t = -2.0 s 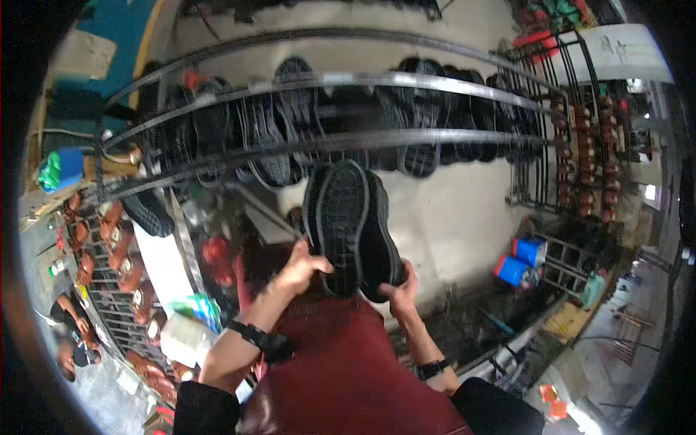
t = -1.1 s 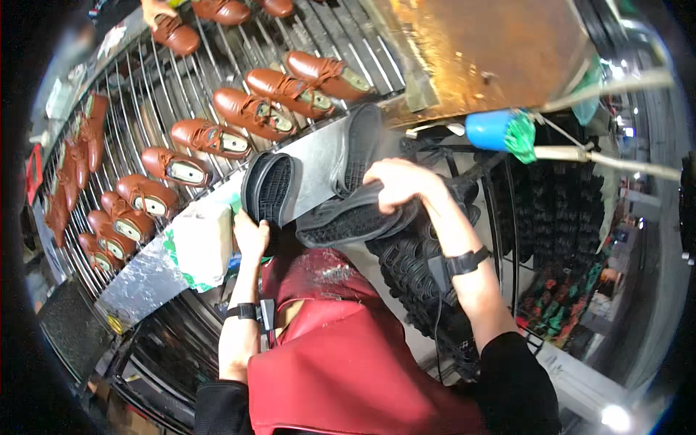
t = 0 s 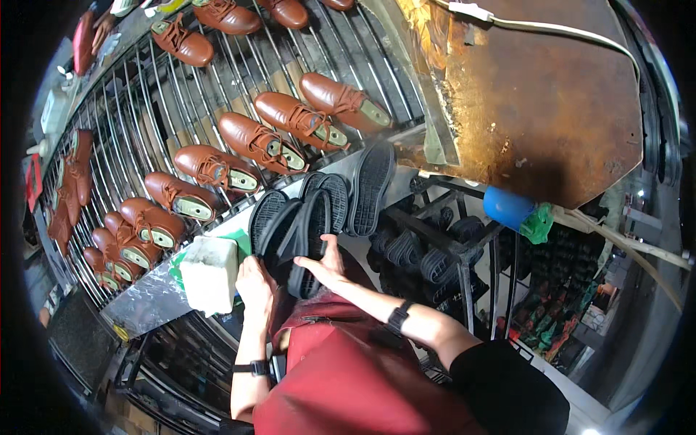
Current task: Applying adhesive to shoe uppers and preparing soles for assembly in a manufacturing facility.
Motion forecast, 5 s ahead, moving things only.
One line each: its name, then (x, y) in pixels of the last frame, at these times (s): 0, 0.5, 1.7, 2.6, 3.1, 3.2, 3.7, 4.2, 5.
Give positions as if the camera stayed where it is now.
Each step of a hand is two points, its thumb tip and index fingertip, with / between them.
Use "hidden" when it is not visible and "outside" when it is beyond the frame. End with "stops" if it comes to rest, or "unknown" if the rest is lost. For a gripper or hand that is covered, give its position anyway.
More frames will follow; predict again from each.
black rubber sole: (282, 234) (316, 176) (361, 89) stops
black rubber sole: (311, 241) hidden (314, 238) (320, 115) (348, 143) (362, 159) (369, 225) (363, 235) (355, 241)
black rubber sole: (264, 221) (264, 221) (264, 221) (269, 248) (273, 220) (273, 222) (271, 229) stops
left hand: (257, 261)/(255, 259) (303, 217)/(301, 198) (327, 315)/(325, 300) (264, 265)/(261, 265) (270, 234)/(254, 218) (289, 193)/(279, 176) (313, 98)/(309, 97) (284, 145)/(269, 133) (260, 127)/(247, 122)
right hand: (297, 259)/(325, 235) (320, 222)/(333, 175) (318, 276)/(321, 255) (331, 126)/(324, 121) (390, 153)/(326, 152) (402, 175)/(339, 168) (403, 256)/(351, 253) (394, 263)/(348, 267) (385, 269)/(342, 274)

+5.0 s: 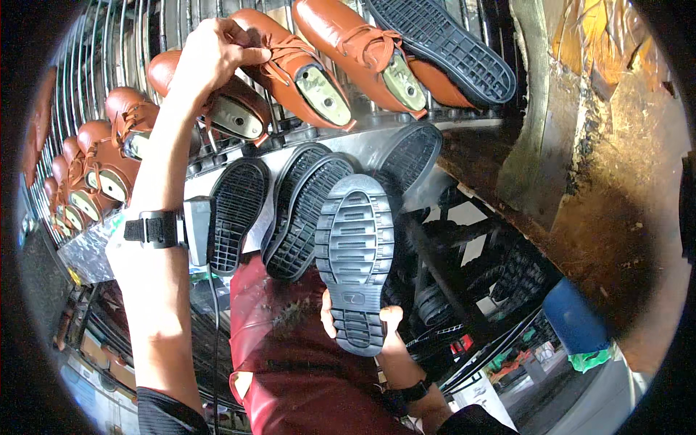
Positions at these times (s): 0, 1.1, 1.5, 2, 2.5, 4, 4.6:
black rubber sole: (356, 261) (352, 266) (397, 214) (388, 18) (414, 27) stops
black rubber sole: (236, 213) (236, 213) (236, 213) (236, 213) (236, 213) (161, 167) (163, 107)
black rubber sole: (304, 217) (304, 217) (304, 217) (304, 217) (309, 242) (244, 55) (244, 55)
black rubber sole: (289, 185) (289, 185) (289, 185) (289, 185) (289, 185) (289, 185) (314, 193)
left hand: (258, 52)/(243, 42) (227, 65)/(220, 70) (241, 213)/(201, 187) (321, 260)/(282, 215) (311, 304)/(271, 255) (153, 166)/(162, 178) (153, 108)/(164, 113)
right hand: (387, 314)/(325, 294) (392, 307)/(328, 267) (385, 285)/(385, 249) (392, 57)/(430, 20) (317, 285)/(328, 253) (271, 219)/(328, 172) (270, 245)/(334, 212)

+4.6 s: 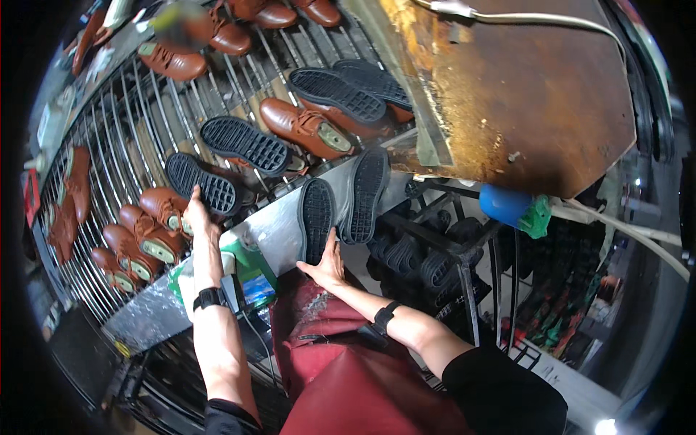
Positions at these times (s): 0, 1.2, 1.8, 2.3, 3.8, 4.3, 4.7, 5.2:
black rubber sole: (203, 183) (221, 178) stops
black rubber sole: (316, 221) (313, 235) (294, 247) (301, 245) (325, 165) (359, 204) stops
black rubber sole: (365, 195) (384, 218) (366, 196) (349, 229) stops
left hand: (193, 186)/(200, 189) (293, 249)/(287, 242) (276, 261)/(269, 257) (284, 262)/(278, 257) (318, 170)/(307, 168) (407, 349)/(411, 344) (448, 353)/(452, 341) (458, 330)/(445, 321)
right hand: (297, 264)/(334, 228) (395, 266)/(376, 226) (340, 218)/(378, 213) (347, 162)/(373, 131) (369, 349)/(376, 345) (456, 368)/(453, 361) (441, 362)/(454, 358) (438, 349)/(453, 352)

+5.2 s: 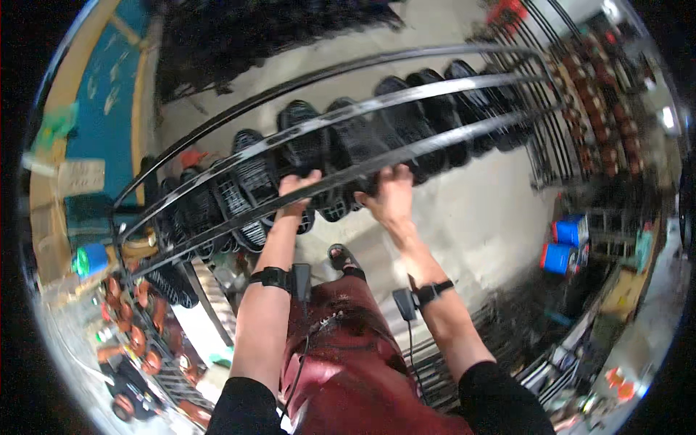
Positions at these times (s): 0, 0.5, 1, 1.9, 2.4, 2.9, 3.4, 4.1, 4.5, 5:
black rubber sole: (364, 147) (359, 305) (139, 291) hidden hidden hidden hidden hidden (139, 294) (139, 294)
black rubber sole: hidden hidden hidden hidden hidden (472, 102) (471, 114) (235, 327) (178, 377) (184, 369)
pair of black rubber soles: hidden hidden hidden hidden hidden (498, 101) (509, 114) (329, 274) (156, 337) (165, 352)
left hand: (320, 167)/(312, 182) (326, 297)/(298, 250) (151, 319)/(148, 295) (206, 355)/(205, 346) (254, 331)/(258, 321) (476, 157)/(459, 144) (492, 135)/(486, 127) (255, 359)/(248, 341) (195, 386)/(195, 384) (185, 368)/(195, 371)
right hand: (363, 197)/(388, 165) (402, 316)/(407, 294) (172, 337)/(157, 300) (165, 313)/(151, 302) (379, 287)/(385, 289) (488, 149)/(517, 138) (520, 133)/(523, 122) (379, 281)/(370, 263) (170, 335)/(150, 319) (170, 351)/(160, 338)

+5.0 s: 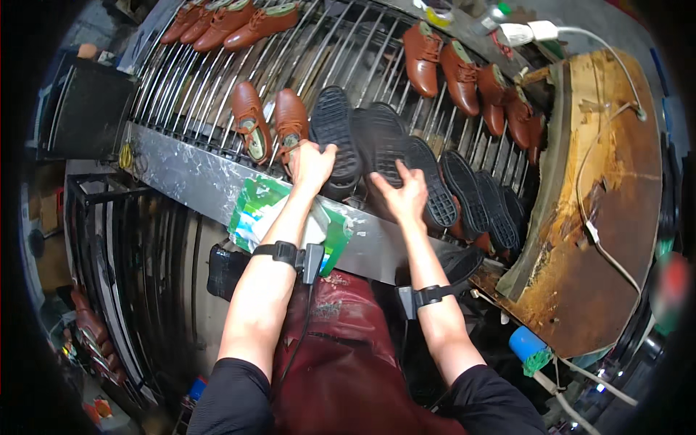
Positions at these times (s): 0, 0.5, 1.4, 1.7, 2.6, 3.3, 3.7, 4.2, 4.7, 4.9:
black rubber sole: (335, 136) (261, 83) hidden hidden hidden hidden hidden hidden hidden hidden
pair of black rubber soles: (381, 147) (342, 116) hidden hidden hidden hidden hidden hidden hidden hidden
brown leather shoe upper: hidden hidden (95, 329) (88, 320) (202, 200) (198, 241) (202, 236) (200, 237) (198, 244) (200, 246)
white glue brush: hidden hidden hidden hidden (271, 252) (267, 273) (223, 237) (227, 226) (202, 298) (215, 264)
left hand: (335, 150)/(318, 149) (251, 97)/(249, 94) (103, 293)/(96, 307) (89, 317)/(89, 333) (203, 214)/(184, 185) (190, 230)/(192, 213) (201, 232)/(198, 230) (203, 233)/(199, 231) (201, 232)/(199, 226) (201, 230)/(200, 222)
right hand: (377, 178)/(403, 163) (332, 161)/(364, 140) (310, 224)/(312, 204) unknown

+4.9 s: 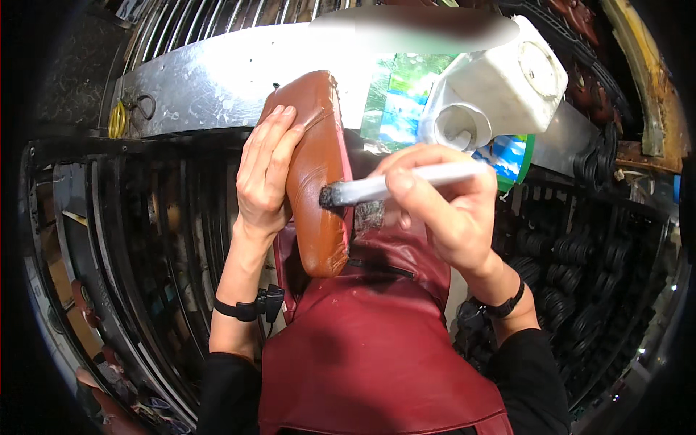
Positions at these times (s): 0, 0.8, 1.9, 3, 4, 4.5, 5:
brown leather shoe upper: (313, 174) (308, 36) (336, 177) (327, 132) outside outside hidden
white glue brush: (400, 183) (432, 91) (437, 190) (457, 94) (466, 135) (489, 160) (445, 151)
left hand: (294, 155)/(299, 122) (296, 93)/(299, 19) (292, 194)/(313, 148) (271, 118)/(306, 101) unknown
right hand: (395, 180)/(386, 181) (424, 108)/(419, 83) (445, 185)/(437, 187) (463, 101)/(451, 98) (491, 126)/(471, 117) (483, 157)/(486, 152) (465, 139)/(448, 141)

